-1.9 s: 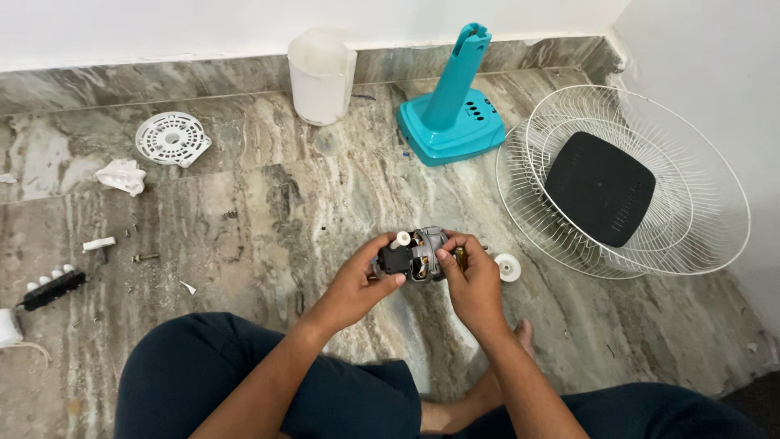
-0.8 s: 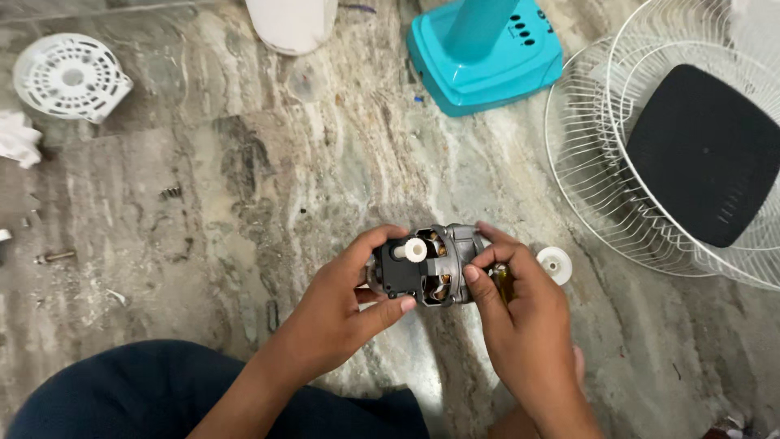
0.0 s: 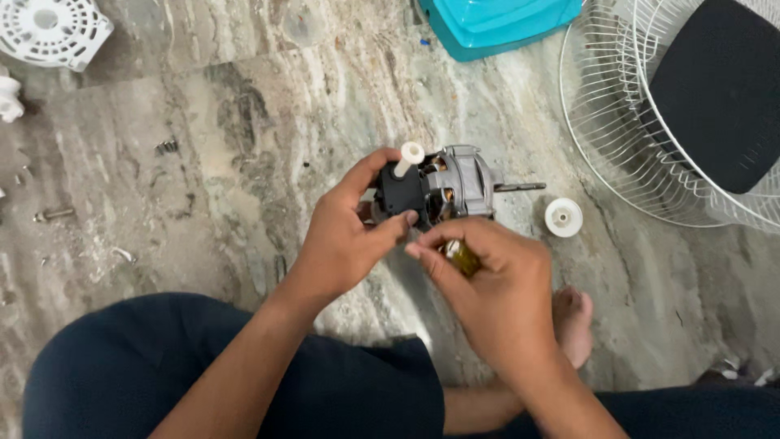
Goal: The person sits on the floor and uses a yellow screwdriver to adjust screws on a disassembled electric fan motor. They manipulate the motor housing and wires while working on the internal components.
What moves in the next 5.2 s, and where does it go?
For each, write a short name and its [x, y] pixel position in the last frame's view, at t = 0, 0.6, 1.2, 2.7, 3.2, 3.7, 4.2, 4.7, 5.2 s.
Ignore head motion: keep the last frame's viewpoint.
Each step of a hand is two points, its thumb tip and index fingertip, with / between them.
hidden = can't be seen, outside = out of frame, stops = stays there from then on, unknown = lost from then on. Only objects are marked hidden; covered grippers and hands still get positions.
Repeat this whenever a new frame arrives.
electric fan motor: [439, 187] [450, 196] [453, 194] [448, 201] [443, 200] [436, 207] [439, 212] [433, 206] [431, 208]
yellow screwdriver: [461, 255] [454, 234] [458, 232] [471, 220] [464, 222] [481, 222] [496, 226] [472, 226] [462, 222]
left hand: [409, 219]/[402, 158] [420, 235]/[425, 176] [422, 235]/[423, 175] [429, 237]/[430, 177] [427, 235]/[428, 181] [430, 241]/[428, 178] [431, 239]/[426, 165] stops
right hand: [416, 252]/[430, 237] [418, 240]/[417, 232] [430, 235]/[431, 224] [427, 227]/[451, 227] [424, 227]/[451, 212] [459, 219]/[468, 204] [496, 216]/[514, 203] [454, 226]/[479, 210] [439, 234]/[460, 175]

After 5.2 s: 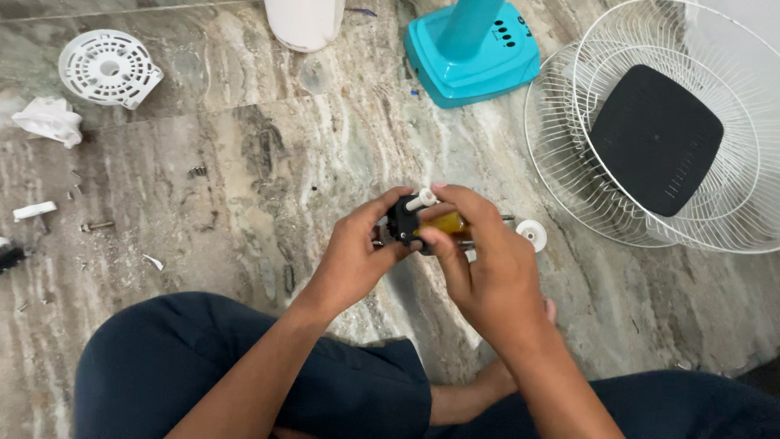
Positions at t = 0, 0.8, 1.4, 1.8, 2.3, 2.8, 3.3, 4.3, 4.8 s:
yellow screwdriver: [444, 223] [435, 223] [429, 224] [430, 214] [430, 214] [438, 213] [438, 212] [441, 218] [447, 217]
right hand: [426, 234]/[441, 185] [451, 237]/[444, 192] [424, 233]/[425, 184] [433, 230]/[443, 172] [447, 224]/[436, 189] [441, 216]/[451, 189] [448, 203]/[450, 173] [426, 227]/[442, 198] [434, 227]/[437, 186]

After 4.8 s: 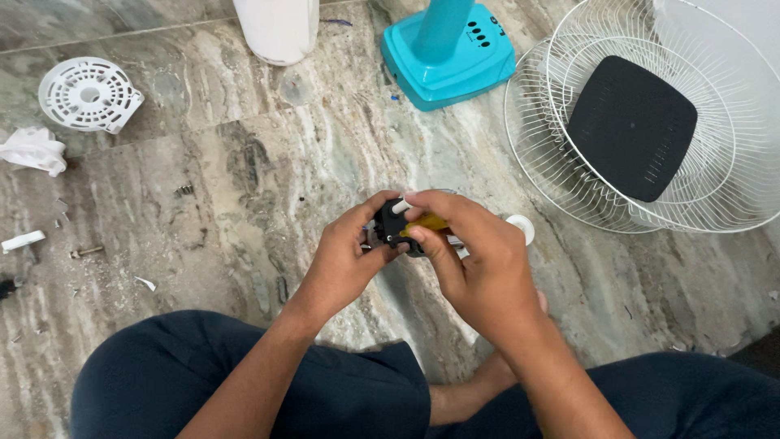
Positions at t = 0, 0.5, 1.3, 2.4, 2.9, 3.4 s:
electric fan motor: [402, 223] [399, 221] [407, 220] [405, 238] [398, 239] [406, 238]
yellow screwdriver: [425, 223] [422, 227] [437, 224] [461, 266] [451, 273] [438, 271]
left hand: [405, 248]/[400, 194] [403, 247]/[401, 196] [403, 248]/[401, 194] [386, 267]/[365, 219] [375, 265]/[357, 225] [361, 276]/[366, 212]
right hand: [413, 234]/[413, 192] [397, 241]/[414, 206] [401, 230]/[442, 200] [433, 272]/[446, 225] [426, 283]/[441, 227] [414, 286]/[437, 234]

